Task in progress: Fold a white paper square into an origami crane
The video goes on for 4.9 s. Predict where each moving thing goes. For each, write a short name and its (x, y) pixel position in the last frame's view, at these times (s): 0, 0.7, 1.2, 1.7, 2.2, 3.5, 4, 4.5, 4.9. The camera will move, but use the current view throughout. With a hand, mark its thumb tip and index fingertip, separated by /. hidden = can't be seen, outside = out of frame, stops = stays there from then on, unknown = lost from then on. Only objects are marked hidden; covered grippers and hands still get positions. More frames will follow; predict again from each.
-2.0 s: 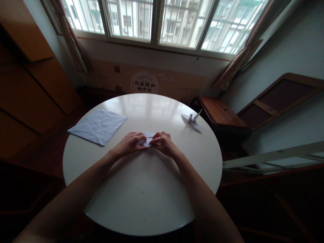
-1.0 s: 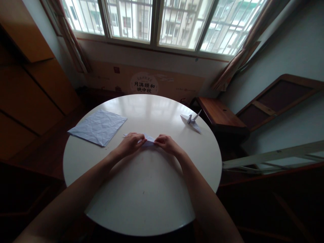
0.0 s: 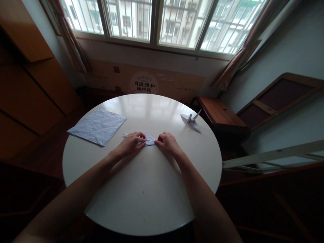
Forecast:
left hand: (145, 144)/(148, 143) (145, 144)/(151, 143) (145, 144)/(151, 143) (145, 144)/(151, 143) (145, 144)/(151, 142) (147, 146)/(148, 138) (148, 148)/(150, 144) (148, 146)/(150, 143) (149, 151)/(153, 146)
right hand: (155, 142)/(158, 142) (155, 140)/(158, 142) (160, 138)/(161, 143) (162, 142)/(162, 142) (161, 140)/(160, 140) (158, 142)/(150, 137) (159, 139)/(153, 137) (157, 142)/(150, 141) (154, 141)/(152, 139)

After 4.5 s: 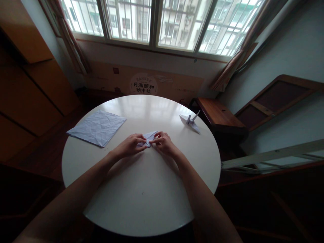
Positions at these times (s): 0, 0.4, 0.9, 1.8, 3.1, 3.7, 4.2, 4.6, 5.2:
left hand: (147, 147)/(149, 144) (148, 152)/(153, 147) (147, 146)/(151, 139) (146, 147)/(149, 145) (144, 140)/(148, 135) (145, 141)/(151, 139) (145, 144)/(152, 140) (148, 147)/(152, 141) (147, 145)/(150, 143)
right hand: (156, 143)/(149, 142) (154, 142)/(151, 140) (151, 146)/(150, 140) (151, 150)/(149, 144) (150, 139)/(153, 141) (150, 138)/(155, 141) (152, 139)/(156, 141) (152, 139)/(151, 137) (148, 143)/(148, 143)

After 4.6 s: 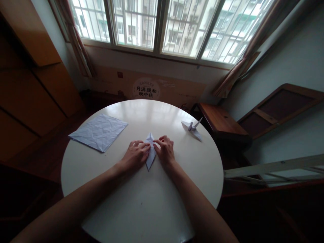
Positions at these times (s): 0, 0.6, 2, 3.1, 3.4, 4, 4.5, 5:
left hand: (149, 153)/(153, 147) (148, 152)/(150, 149) (143, 147)/(144, 147) (144, 148)/(145, 147) (143, 147)/(144, 146) (144, 150)/(148, 152) (147, 153)/(152, 148) (147, 151)/(145, 139)
right hand: (153, 145)/(152, 143) (149, 149)/(149, 149) (153, 146)/(153, 150) (151, 148)/(151, 147) (154, 145)/(154, 147) (153, 146)/(151, 142) (155, 147)/(153, 137) (159, 145)/(155, 137)

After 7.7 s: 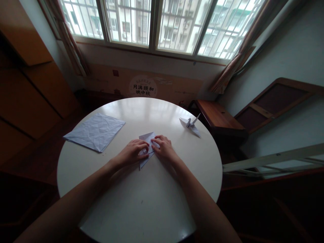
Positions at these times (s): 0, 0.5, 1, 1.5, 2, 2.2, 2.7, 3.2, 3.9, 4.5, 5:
left hand: (149, 156)/(149, 152) (149, 155)/(150, 152) (149, 155)/(150, 152) (148, 154)/(150, 152) (148, 154)/(150, 152) (148, 154)/(150, 152) (148, 154)/(150, 152) (149, 154)/(150, 152) (147, 155)/(151, 153) (143, 155)/(152, 154) (146, 150)/(150, 146)

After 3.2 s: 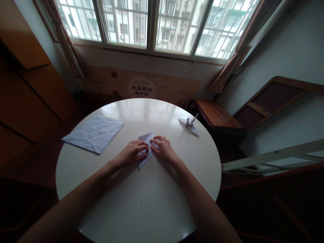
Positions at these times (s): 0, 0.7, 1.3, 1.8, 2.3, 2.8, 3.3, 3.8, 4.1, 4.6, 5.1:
partly folded white origami paper: (146, 148) (147, 148) (149, 147) (148, 146) (146, 145) (146, 140) stops
left hand: (148, 155)/(149, 152) (146, 155)/(150, 154) (142, 155)/(151, 155) (145, 151)/(149, 147) (147, 157)/(150, 147) (141, 151)/(148, 146) (144, 151)/(147, 144) (143, 149)/(146, 145) (143, 148)/(146, 145) (140, 147)/(144, 146) (142, 146)/(143, 146)
right hand: (151, 147)/(149, 141) (150, 145)/(149, 141) (152, 142)/(151, 139) (154, 139)/(155, 144) (152, 143)/(151, 144) stops

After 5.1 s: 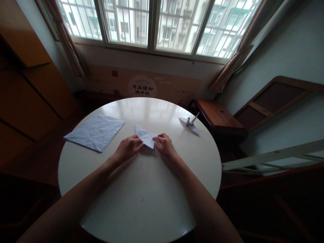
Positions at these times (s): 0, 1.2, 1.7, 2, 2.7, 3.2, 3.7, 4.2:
partly folded white origami paper: (146, 138) (145, 138) (145, 138) (145, 138) (146, 138) (149, 140) (148, 144) (147, 150)
left hand: (143, 144)/(144, 145) (142, 147)/(145, 146) (141, 146)/(145, 146) (142, 146)/(144, 137) (141, 144)/(146, 140) (145, 145)/(149, 143) (143, 147)/(147, 142) (144, 143)/(144, 145)
right hand: (155, 142)/(152, 139) (155, 142)/(152, 140) (155, 142)/(152, 140) (154, 142)/(152, 140) (154, 143)/(150, 140) (156, 142)/(153, 139) (154, 145)/(150, 142) (151, 144)/(153, 149)

